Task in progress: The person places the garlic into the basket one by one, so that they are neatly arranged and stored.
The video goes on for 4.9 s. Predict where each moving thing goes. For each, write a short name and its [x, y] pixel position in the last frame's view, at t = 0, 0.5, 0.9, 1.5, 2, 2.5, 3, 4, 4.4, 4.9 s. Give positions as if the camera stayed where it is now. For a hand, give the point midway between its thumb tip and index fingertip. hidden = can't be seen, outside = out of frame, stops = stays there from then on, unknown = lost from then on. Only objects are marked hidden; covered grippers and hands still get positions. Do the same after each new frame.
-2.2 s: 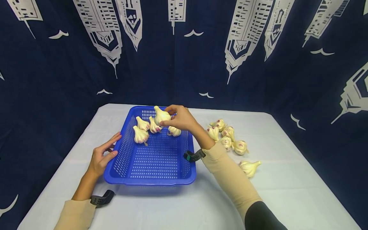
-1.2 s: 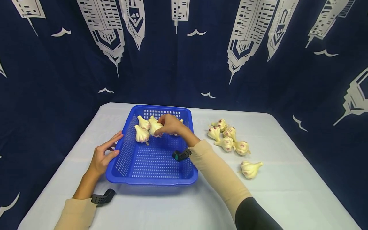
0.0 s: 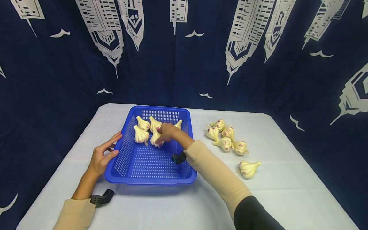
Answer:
right hand: [163, 141] [164, 138] [164, 137] [164, 135] [169, 125] [175, 121] [188, 128] [210, 140] [224, 143] [238, 148]

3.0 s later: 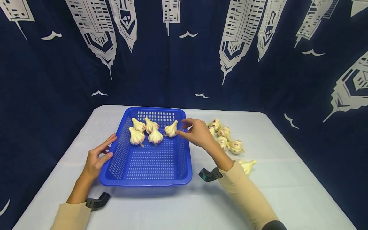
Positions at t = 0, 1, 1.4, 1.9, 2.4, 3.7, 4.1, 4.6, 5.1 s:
white garlic bulb: [247, 166] [247, 166] [247, 166] [247, 166] [247, 166] [245, 169] [245, 168] [243, 165] [239, 163]
right hand: [183, 128] [205, 140] [219, 143] [233, 147] [243, 156] [247, 170] [247, 169] [246, 164] [242, 162]

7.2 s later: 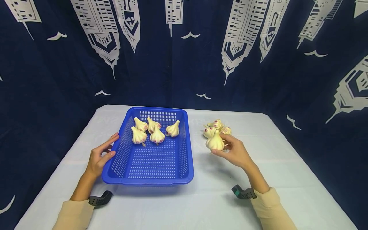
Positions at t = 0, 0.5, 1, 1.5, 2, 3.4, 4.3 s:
white garlic bulb: [216, 143] [209, 137] [201, 129] [184, 122] [172, 120] [170, 134] [169, 136]
right hand: [220, 143] [214, 138] [205, 130] [188, 123] [176, 122] [174, 137] [175, 140]

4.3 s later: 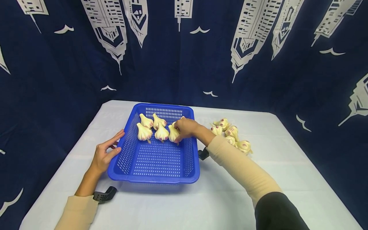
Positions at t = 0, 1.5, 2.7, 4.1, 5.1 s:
right hand: [180, 138] [191, 128] [220, 129] [230, 141] [231, 141]

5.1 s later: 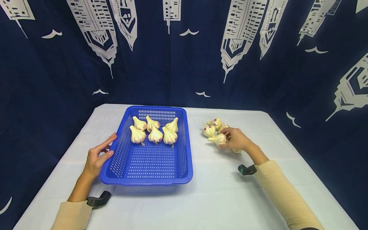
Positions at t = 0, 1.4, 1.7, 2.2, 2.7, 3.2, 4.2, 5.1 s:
white garlic bulb: [220, 139] [216, 133] [215, 131] [211, 129] [208, 128] [203, 124] [186, 122] [165, 123]
right hand: [223, 141] [219, 132] [218, 132] [215, 130] [211, 129] [206, 125] [190, 121] [169, 124]

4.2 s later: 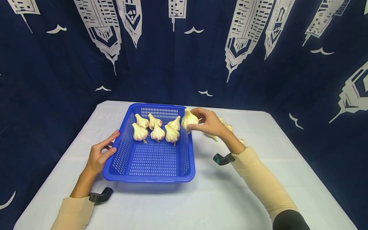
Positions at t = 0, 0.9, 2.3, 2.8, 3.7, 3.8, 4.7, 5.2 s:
white garlic bulb: [190, 121] [169, 121] [136, 134] [136, 143] [135, 144] stops
right hand: [193, 120] [172, 122] [139, 136] [140, 144] [141, 146] [141, 145] [140, 132] [149, 126]

